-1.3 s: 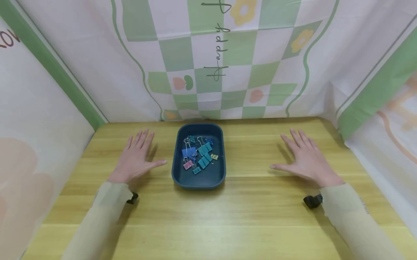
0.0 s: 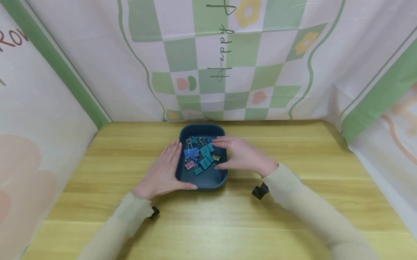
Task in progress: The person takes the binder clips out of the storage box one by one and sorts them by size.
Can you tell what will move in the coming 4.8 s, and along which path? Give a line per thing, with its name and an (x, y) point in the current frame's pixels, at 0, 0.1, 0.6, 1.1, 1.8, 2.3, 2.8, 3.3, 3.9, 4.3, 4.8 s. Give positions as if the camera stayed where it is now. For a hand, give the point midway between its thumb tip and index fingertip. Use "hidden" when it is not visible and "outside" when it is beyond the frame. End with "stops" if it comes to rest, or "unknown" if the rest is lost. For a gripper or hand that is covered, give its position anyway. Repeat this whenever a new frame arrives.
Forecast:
large teal binder clip: (207, 162) (207, 162) (206, 163) (204, 165) (203, 157) (214, 143) (238, 138) (246, 136) (241, 138) stops
right hand: (223, 156) (220, 157) (215, 162) (215, 164) (214, 158) (225, 145) (250, 139) (259, 138) (253, 140) (253, 139) (253, 133)

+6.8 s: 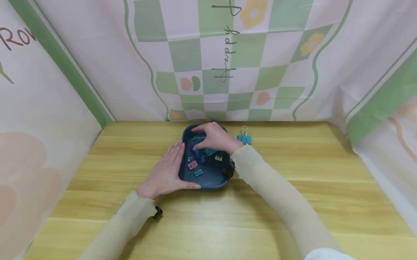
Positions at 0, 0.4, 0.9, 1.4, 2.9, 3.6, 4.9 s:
large blue binder clip: (196, 147) (195, 146) (195, 146) (198, 141) (253, 128) (267, 135) (266, 140)
right hand: (201, 139) (202, 144) (202, 148) (204, 143) (266, 129) (279, 136) (282, 129)

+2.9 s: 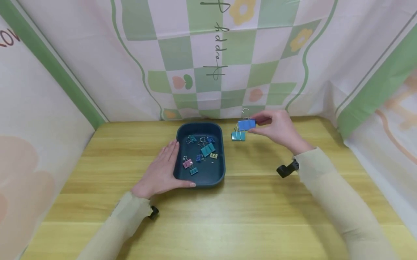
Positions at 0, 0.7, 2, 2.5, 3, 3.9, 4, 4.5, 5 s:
large blue binder clip: (246, 125) (260, 131) (260, 136) stops
large teal binder clip: (208, 149) (208, 149) (208, 149) (208, 149) (208, 149) (208, 149) (208, 149) (204, 152) (200, 158)
right hand: (259, 125) (273, 132) (274, 125) (263, 120) (241, 132) (215, 146) (215, 145) (217, 150) (213, 159)

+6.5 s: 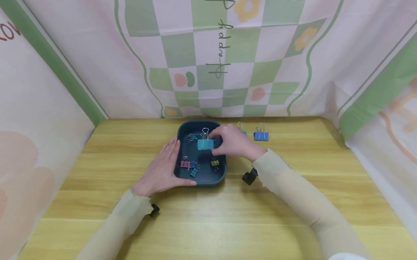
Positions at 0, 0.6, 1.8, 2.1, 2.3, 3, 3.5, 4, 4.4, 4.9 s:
large teal binder clip: (205, 144) (225, 134) (273, 130) (282, 131) (286, 129) (284, 134) stops
right hand: (218, 145) (238, 136) (287, 133) (296, 133) (299, 132) (296, 137) (296, 137) (300, 127) (292, 123) (269, 129)

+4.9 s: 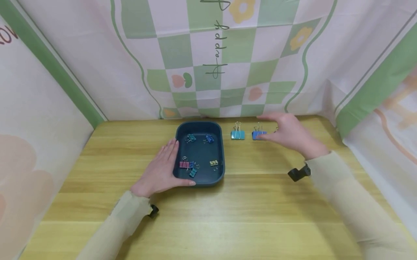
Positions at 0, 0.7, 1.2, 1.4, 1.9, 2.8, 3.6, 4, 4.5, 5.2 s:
pink binder clip: (184, 165) (184, 165) (184, 165) (184, 165) (184, 165) (184, 166) (187, 162) (192, 150) (210, 141) (240, 145)
right hand: (267, 128) (233, 145) (213, 155) (206, 160) (196, 162) (195, 165) (196, 164) (203, 153) (221, 144) (249, 148)

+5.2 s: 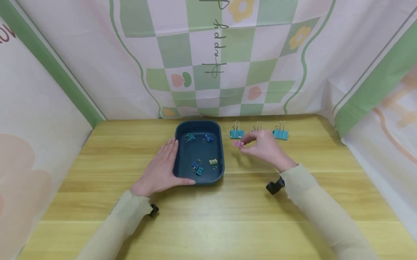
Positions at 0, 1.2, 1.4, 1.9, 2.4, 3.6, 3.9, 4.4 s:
right hand: (248, 147) (249, 151) (250, 149) (249, 140) (243, 137) (211, 137) stops

